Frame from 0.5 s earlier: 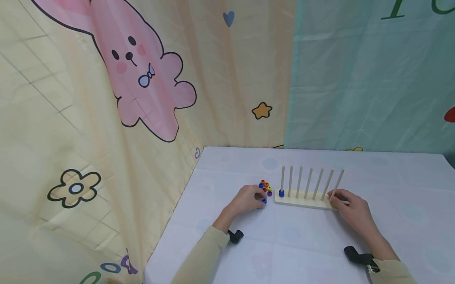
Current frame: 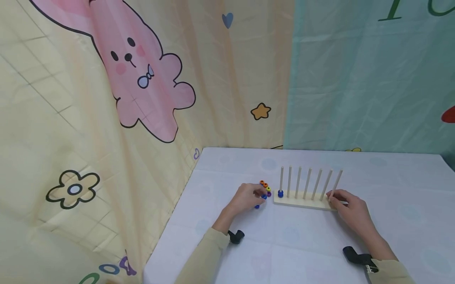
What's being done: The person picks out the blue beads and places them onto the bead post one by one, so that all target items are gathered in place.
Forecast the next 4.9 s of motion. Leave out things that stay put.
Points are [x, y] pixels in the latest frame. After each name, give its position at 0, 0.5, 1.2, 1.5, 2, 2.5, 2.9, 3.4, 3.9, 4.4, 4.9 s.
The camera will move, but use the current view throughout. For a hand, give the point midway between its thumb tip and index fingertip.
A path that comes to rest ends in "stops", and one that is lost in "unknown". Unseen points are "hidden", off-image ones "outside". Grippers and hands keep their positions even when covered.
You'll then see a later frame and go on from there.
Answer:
blue bead: [264, 197] [266, 192] [268, 182] [269, 179] [271, 173] [276, 168] [279, 168] stops
left hand: [265, 200] [266, 195] [269, 184] [270, 180] [273, 173] [277, 170] [280, 168] [283, 168] stops

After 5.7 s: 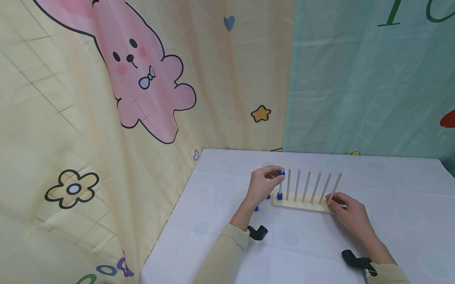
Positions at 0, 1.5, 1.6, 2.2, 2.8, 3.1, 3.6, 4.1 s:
blue bead: [282, 174] [281, 181] [281, 181] [281, 181] [281, 182] [281, 184] stops
left hand: [284, 174] [282, 181] [282, 181] [281, 181] [282, 183] [282, 184] [282, 187] [282, 188]

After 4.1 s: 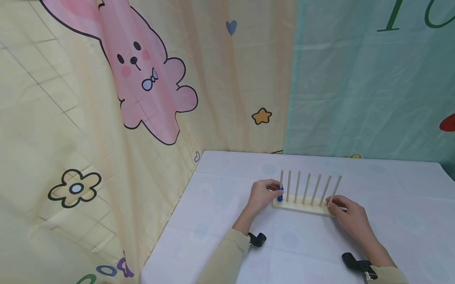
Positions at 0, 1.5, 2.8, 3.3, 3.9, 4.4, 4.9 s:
left hand: [282, 190] [282, 195] [269, 191] [258, 201] [256, 208] [256, 210] [257, 212]

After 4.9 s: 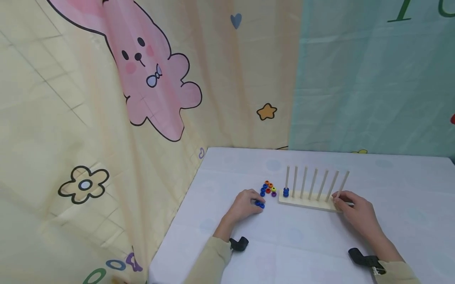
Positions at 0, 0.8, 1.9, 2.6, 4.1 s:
blue bead: [257, 203] [258, 203] [259, 200] [263, 195] [267, 181]
left hand: [264, 208] [264, 207] [264, 203] [263, 196] [268, 182]

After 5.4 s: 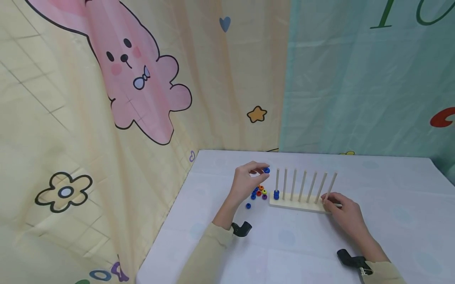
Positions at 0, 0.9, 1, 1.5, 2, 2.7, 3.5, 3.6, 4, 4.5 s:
blue bead: [267, 170] [275, 167] [276, 167] [278, 169] [278, 169] [279, 170] [279, 172] [278, 173] [278, 175] [278, 177]
left hand: [268, 170] [277, 167] [277, 168] [280, 168] [280, 169] [280, 170] [280, 173] stops

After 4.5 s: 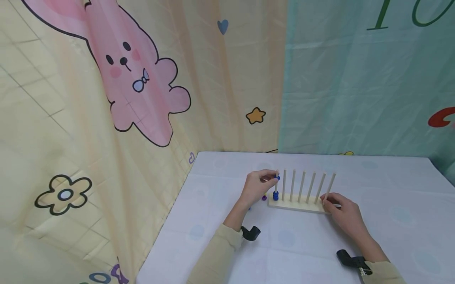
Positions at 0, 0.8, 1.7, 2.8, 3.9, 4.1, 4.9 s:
blue bead: [277, 178] [277, 181] [277, 186] [277, 191] stops
left hand: [277, 177] [277, 181] [276, 186] [276, 190] [275, 191] [274, 191] [261, 193]

